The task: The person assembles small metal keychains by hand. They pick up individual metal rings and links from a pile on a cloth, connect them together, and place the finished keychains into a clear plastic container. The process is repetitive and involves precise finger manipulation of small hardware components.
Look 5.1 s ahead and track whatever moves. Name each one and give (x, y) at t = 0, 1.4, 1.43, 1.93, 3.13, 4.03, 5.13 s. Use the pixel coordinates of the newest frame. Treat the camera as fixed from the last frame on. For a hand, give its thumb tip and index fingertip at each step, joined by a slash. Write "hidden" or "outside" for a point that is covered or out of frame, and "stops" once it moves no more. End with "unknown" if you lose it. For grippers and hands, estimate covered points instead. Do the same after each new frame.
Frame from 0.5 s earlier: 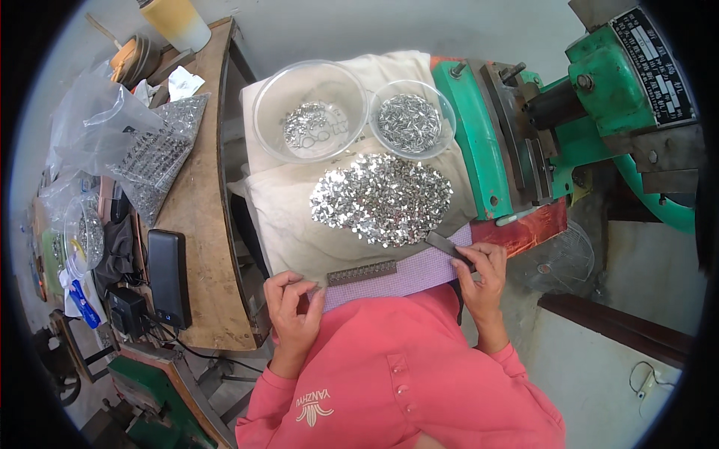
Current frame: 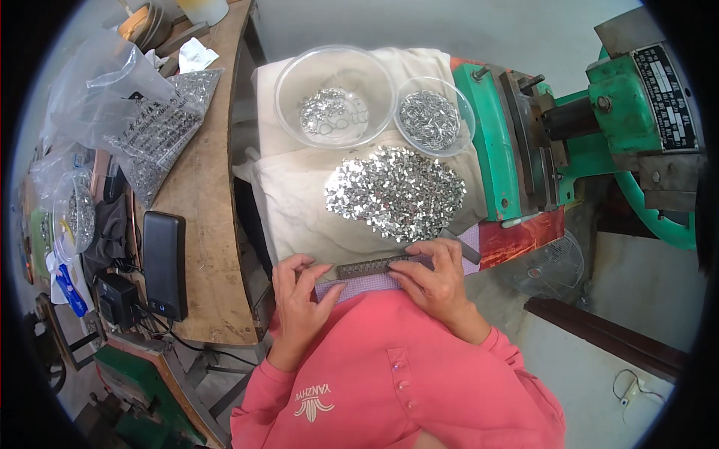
left hand: (337, 288)/(325, 268) (328, 281)/(322, 277) (326, 282)/(321, 279) (326, 284)/(321, 281) (340, 290)/(329, 273) (350, 293)/(352, 281) (341, 290)/(335, 273)
right hand: (398, 274)/(398, 266) (405, 278)/(398, 269) (402, 277)/(393, 268) (404, 279)/(390, 270) (402, 267)/(400, 256) (393, 262)/(394, 257) (456, 260)/(466, 243)

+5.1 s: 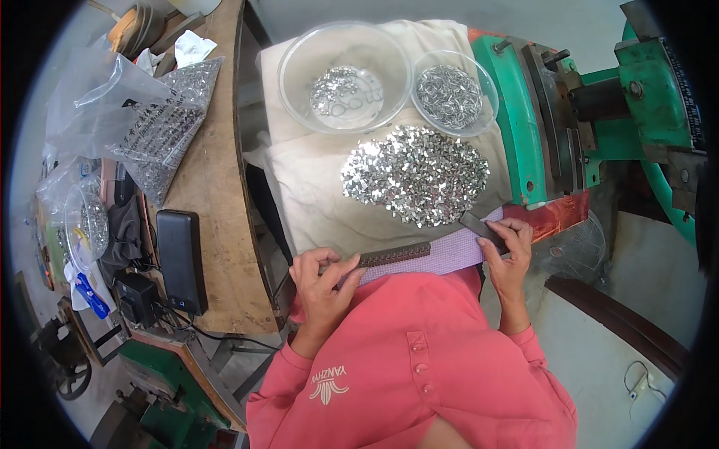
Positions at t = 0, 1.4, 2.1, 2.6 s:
flat dark metal bar: (483, 231) (393, 262) (399, 256) (400, 256)
left hand: (361, 274)/(355, 257) (351, 261)/(344, 263) (359, 263)/(352, 264) (362, 268)/(353, 258)
right hand: (478, 242)/(490, 224) (410, 264)/(406, 248) (423, 257)/(428, 235) (425, 257)/(430, 240)

